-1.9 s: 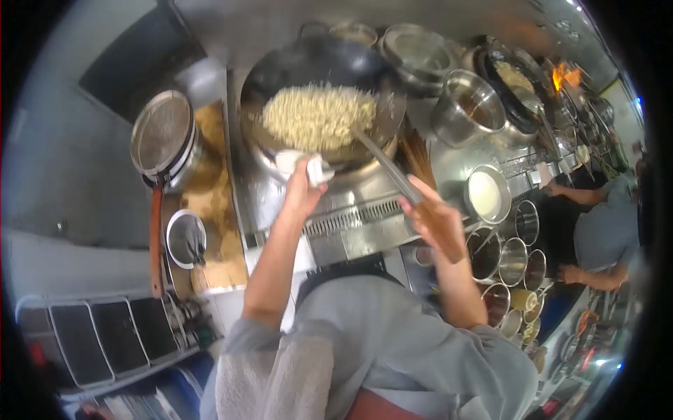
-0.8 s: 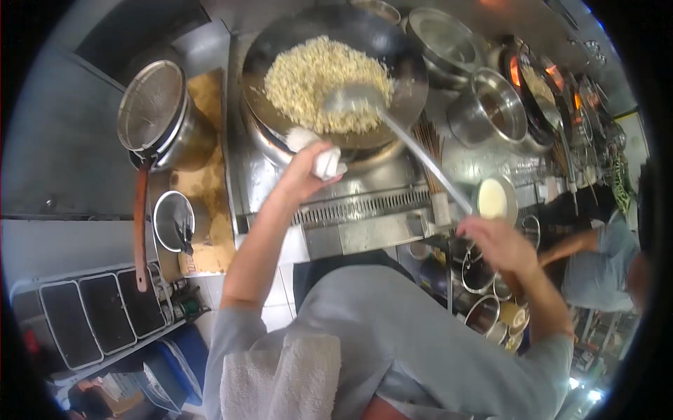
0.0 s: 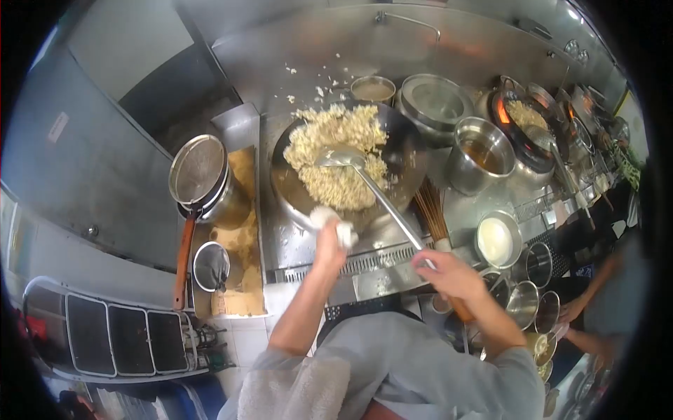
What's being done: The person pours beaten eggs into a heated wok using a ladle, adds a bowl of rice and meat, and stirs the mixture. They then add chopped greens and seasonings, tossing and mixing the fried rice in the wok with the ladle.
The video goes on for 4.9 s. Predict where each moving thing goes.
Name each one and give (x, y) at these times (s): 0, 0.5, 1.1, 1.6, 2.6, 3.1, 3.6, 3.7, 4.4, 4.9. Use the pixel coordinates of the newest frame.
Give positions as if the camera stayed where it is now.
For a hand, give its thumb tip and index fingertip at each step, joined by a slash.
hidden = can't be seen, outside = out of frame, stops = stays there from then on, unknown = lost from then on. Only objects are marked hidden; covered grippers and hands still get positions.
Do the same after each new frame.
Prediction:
large black wok: (349, 160) (346, 180) (346, 148) (346, 148) (346, 148) (346, 148) (349, 146) (349, 147) (349, 167) (351, 170)
steel ladle with wooden handle: (391, 210) (405, 185) (391, 190) (369, 180) (371, 178) (370, 177) (388, 188) (379, 175) (397, 201) (410, 206)
folded white cloth: (334, 226) (342, 256) (324, 266) (316, 274) (336, 266) (329, 229) (334, 210) (333, 210) (355, 233) (353, 237)
left hand: (337, 231)/(344, 230) (344, 245)/(344, 237) (327, 254)/(338, 255) (316, 273)/(328, 267) (340, 260)/(344, 253) (326, 217)/(342, 223) (338, 201)/(345, 206) (337, 203)/(344, 208) (356, 231)/(359, 226) (356, 230)/(358, 224)
right hand: (423, 270)/(420, 267) (432, 255)/(428, 256) (411, 220)/(409, 214) (372, 222)/(366, 220) (392, 216)/(393, 215) (388, 213)/(389, 212) (405, 216)/(404, 215) (398, 214)/(397, 211) (428, 249)/(422, 252) (433, 254)/(427, 257)

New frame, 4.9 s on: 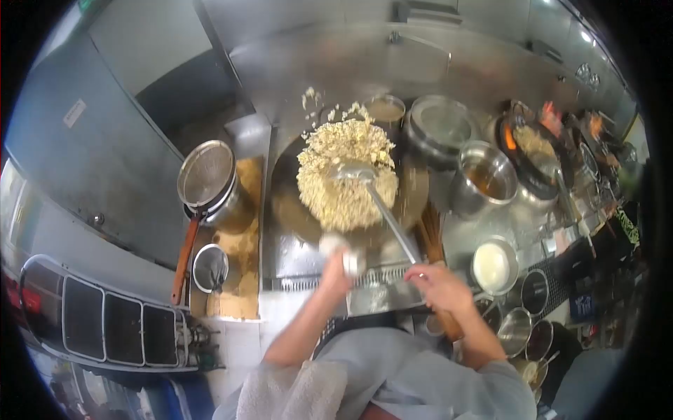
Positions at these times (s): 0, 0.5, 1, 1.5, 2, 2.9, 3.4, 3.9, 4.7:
large black wok: (349, 189) (351, 206) (349, 169) (346, 172) (349, 171) (348, 176) (339, 208) (346, 176) (340, 184)
steel ladle with wooden handle: (396, 229) (383, 218) (384, 200) (328, 132) (373, 148) (367, 147) (382, 118) (371, 153) (385, 149)
folded white cloth: (343, 254) (335, 280) (327, 228) (326, 228) (328, 228) (341, 235) (329, 288) (330, 235) (329, 259)
left hand: (346, 248)/(349, 242) (343, 264)/(346, 258) (333, 222)/(338, 224) (334, 222)/(337, 226) (333, 221)/(338, 224) (345, 238)/(349, 236) (337, 272)/(338, 264) (338, 245)/(341, 242) (334, 256)/(340, 256)
right hand: (416, 276)/(409, 279) (410, 274)/(406, 279) (437, 204)/(423, 189) (323, 76)/(333, 84) (374, 102)/(382, 112) (369, 109)/(371, 119) (389, 56)/(391, 65) (361, 131)/(363, 145) (392, 113)/(389, 122)

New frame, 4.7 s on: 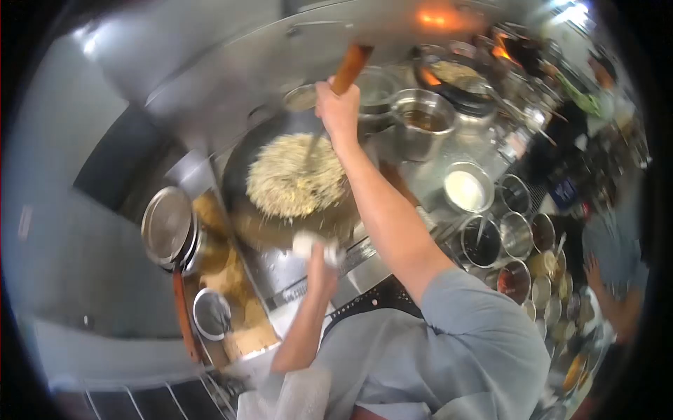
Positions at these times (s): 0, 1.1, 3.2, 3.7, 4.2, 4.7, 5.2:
large black wok: (294, 181) hidden hidden (351, 173) (317, 162) (290, 161) (301, 159)
steel ladle with wooden handle: (326, 121) hidden hidden hidden (378, 191) stops
folded white cloth: (318, 249) hidden hidden hidden (310, 219) stops
sauce squeeze bottle: (544, 262) (544, 262) (544, 262) (544, 262) (547, 254) (379, 159) (518, 175)

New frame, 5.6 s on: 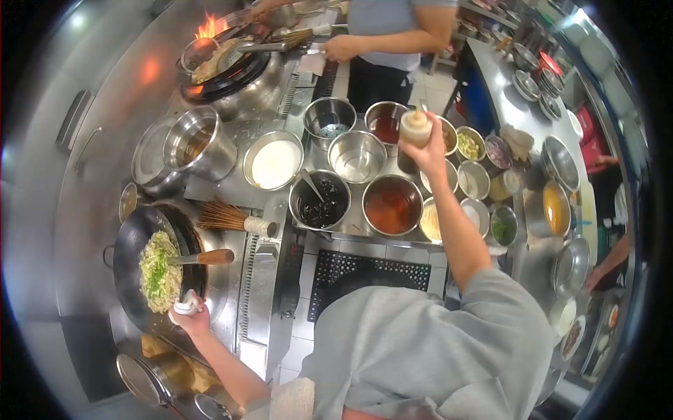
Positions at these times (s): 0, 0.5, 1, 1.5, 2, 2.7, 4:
large black wok: (150, 268) (141, 285) (141, 297) (138, 288) (141, 280) (156, 290) (141, 295)
steel ladle with wooden handle: (196, 258) (196, 258) (162, 267) (162, 257) (183, 264) (173, 282) (135, 261)
folded white cloth: (185, 306) (184, 307) (182, 307) (182, 308) (184, 309) (204, 318) (180, 314)
sauce squeeze bottle: (413, 136) (391, 167) stops
left hand: (170, 301)/(183, 290) (173, 303)/(182, 294) (177, 302)/(183, 297) (177, 301)/(180, 297) (185, 306)/(186, 302) (202, 314)/(201, 310) (176, 308)/(179, 306)
right hand: (402, 142)/(425, 113) (218, 207)/(220, 220) (178, 278)/(158, 264) (182, 264)/(162, 257) (199, 264)/(204, 269) (191, 288)/(196, 291) (103, 245)/(100, 234)

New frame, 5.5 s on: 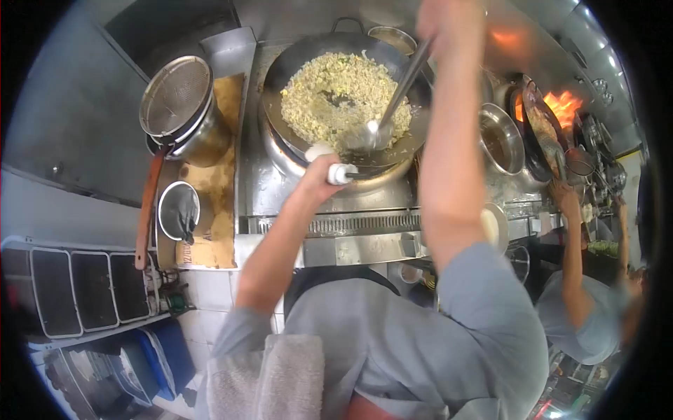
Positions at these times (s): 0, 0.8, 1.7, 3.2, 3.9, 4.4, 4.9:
large black wok: (347, 100) (350, 117) (354, 111) (333, 103) (325, 100) (328, 97) (339, 98)
steel ladle with wooden handle: (404, 86) (439, 71) (438, 114) (411, 78) (345, 53) (395, 96) (387, 76)
folded white cloth: (330, 165) (344, 196) (335, 175) (325, 166) stops
left hand: (339, 152)/(343, 157) (347, 204)/(347, 198) (348, 183)/(350, 181) (335, 156)/(341, 164) (338, 167)/(343, 176) (336, 156)/(342, 165) (336, 156)/(341, 159)
right hand: outside (456, 19)/(456, 32) (439, 54)/(446, 74) (436, 15)/(446, 26) outside (406, 36)/(413, 49) outside/(429, 3)

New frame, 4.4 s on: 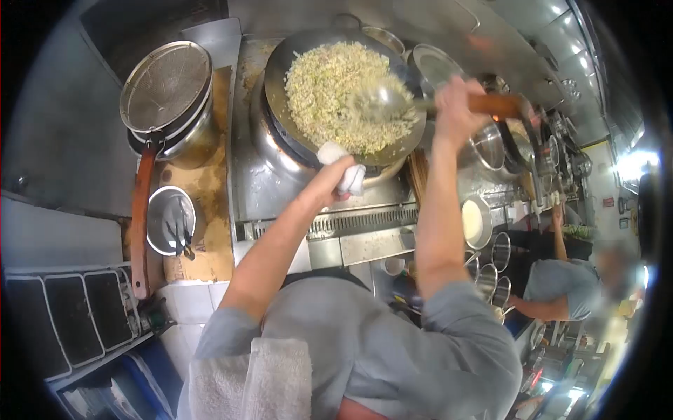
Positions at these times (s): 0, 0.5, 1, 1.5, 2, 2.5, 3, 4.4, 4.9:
large black wok: (345, 97) (355, 98) (370, 135) (375, 144) (356, 106) (351, 100) (355, 99) (367, 129) (381, 111)
steel ladle with wooden handle: (433, 105) (439, 88) (476, 76) (506, 124) (522, 45) (432, 77) (428, 72) (484, 71) (491, 114)
folded white cloth: (343, 167) (342, 163) (369, 223) (365, 218) (344, 166) (338, 164) (339, 165) (359, 227) (365, 177)
left hand: (352, 157)/(357, 166) (351, 156)/(353, 159) (376, 219)/(375, 211) (373, 212)/(372, 207) (351, 159)/(352, 161) (349, 157)/(352, 165) (349, 158)/(353, 167) (371, 200)/(370, 195) (379, 190)/(375, 183)
right hand: (451, 53)/(456, 67) (473, 19)/(486, 35) (501, 26)/(503, 40) (524, 77)/(528, 92) unknown

